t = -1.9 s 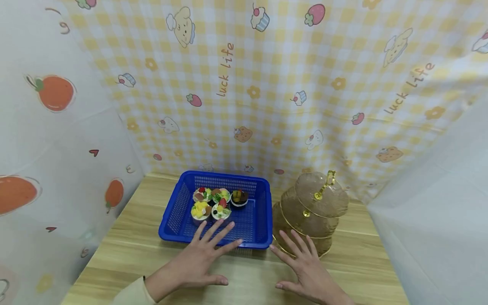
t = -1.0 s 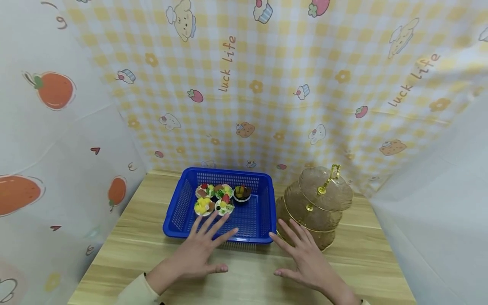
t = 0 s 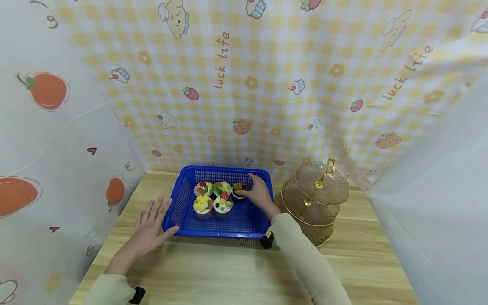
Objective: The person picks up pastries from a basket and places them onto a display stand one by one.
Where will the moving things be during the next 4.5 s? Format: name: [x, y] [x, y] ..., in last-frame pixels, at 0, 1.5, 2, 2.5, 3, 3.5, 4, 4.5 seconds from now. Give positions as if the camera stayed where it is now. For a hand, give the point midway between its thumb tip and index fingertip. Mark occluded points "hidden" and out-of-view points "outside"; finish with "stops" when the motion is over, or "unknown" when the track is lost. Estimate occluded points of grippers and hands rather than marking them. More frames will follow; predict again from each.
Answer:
chocolate cupcake with fruit topping: [239, 191] [238, 186] [248, 187] [295, 194] [334, 188] stops
right hand: [239, 183] [236, 190] [246, 190] [295, 198] [333, 194] [332, 193] [334, 193] [342, 207]

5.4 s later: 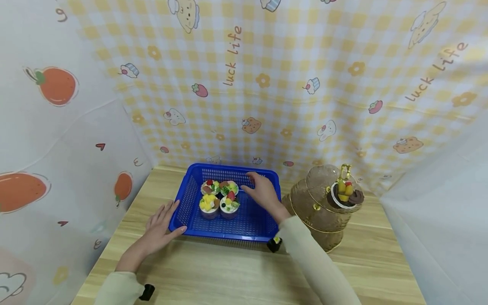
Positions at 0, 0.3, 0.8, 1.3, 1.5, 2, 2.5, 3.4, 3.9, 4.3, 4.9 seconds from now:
tart with green and yellow fruit: [229, 188] [229, 188] [229, 188] [230, 188] [229, 188] [230, 186] [229, 176] [258, 191] [296, 209] [308, 207] [311, 208]
right hand: [241, 182] [235, 180] [231, 186] [229, 188] [228, 189] [228, 188] [225, 177] [257, 192] [295, 212] [309, 214] [311, 215]

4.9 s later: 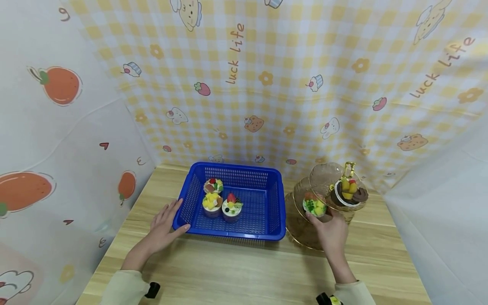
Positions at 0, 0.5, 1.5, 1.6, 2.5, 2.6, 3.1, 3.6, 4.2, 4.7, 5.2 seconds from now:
cream tart with red berry: [213, 186] [213, 186] [213, 186] [213, 186] [213, 186] [213, 186] [213, 186] [213, 186] [213, 186] [215, 183] [214, 173]
right hand: [314, 213] [312, 214] [294, 226] [284, 221] [225, 178] [222, 178] [213, 185] [209, 187] [211, 189] [211, 187] [210, 174]

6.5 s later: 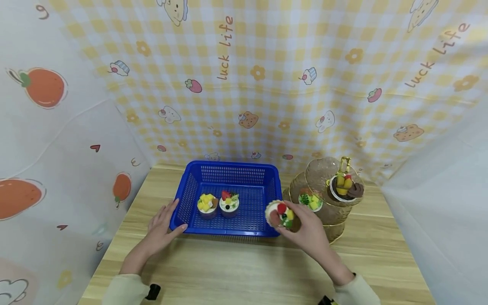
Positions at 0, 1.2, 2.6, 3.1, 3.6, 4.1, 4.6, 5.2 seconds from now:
cream tart with red berry: [280, 215] [346, 211] [339, 209] stops
right hand: [278, 217] [342, 213] [336, 206] [336, 205] [340, 222] [270, 224] [220, 197] [208, 203]

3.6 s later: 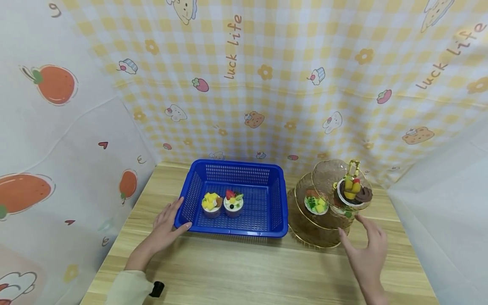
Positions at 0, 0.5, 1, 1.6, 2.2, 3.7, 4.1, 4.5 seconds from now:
cupcake with yellow mango cubes: [212, 203] [212, 203] [212, 203] [212, 203] [211, 202] [223, 181] [259, 203] [293, 229]
right hand: [346, 224] [275, 225] [225, 196] [212, 202] [209, 204] [222, 184] [259, 206] [294, 233]

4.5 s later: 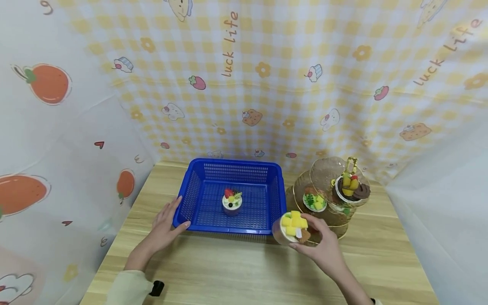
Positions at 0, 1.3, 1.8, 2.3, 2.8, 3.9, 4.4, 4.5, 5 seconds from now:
cupcake with yellow mango cubes: [292, 227] [306, 229] [305, 225] [305, 218] [302, 215] [303, 216] hidden hidden hidden
right hand: [293, 231] [308, 234] [307, 231] [306, 221] [304, 215] [307, 239] [269, 215] [261, 210] [231, 197]

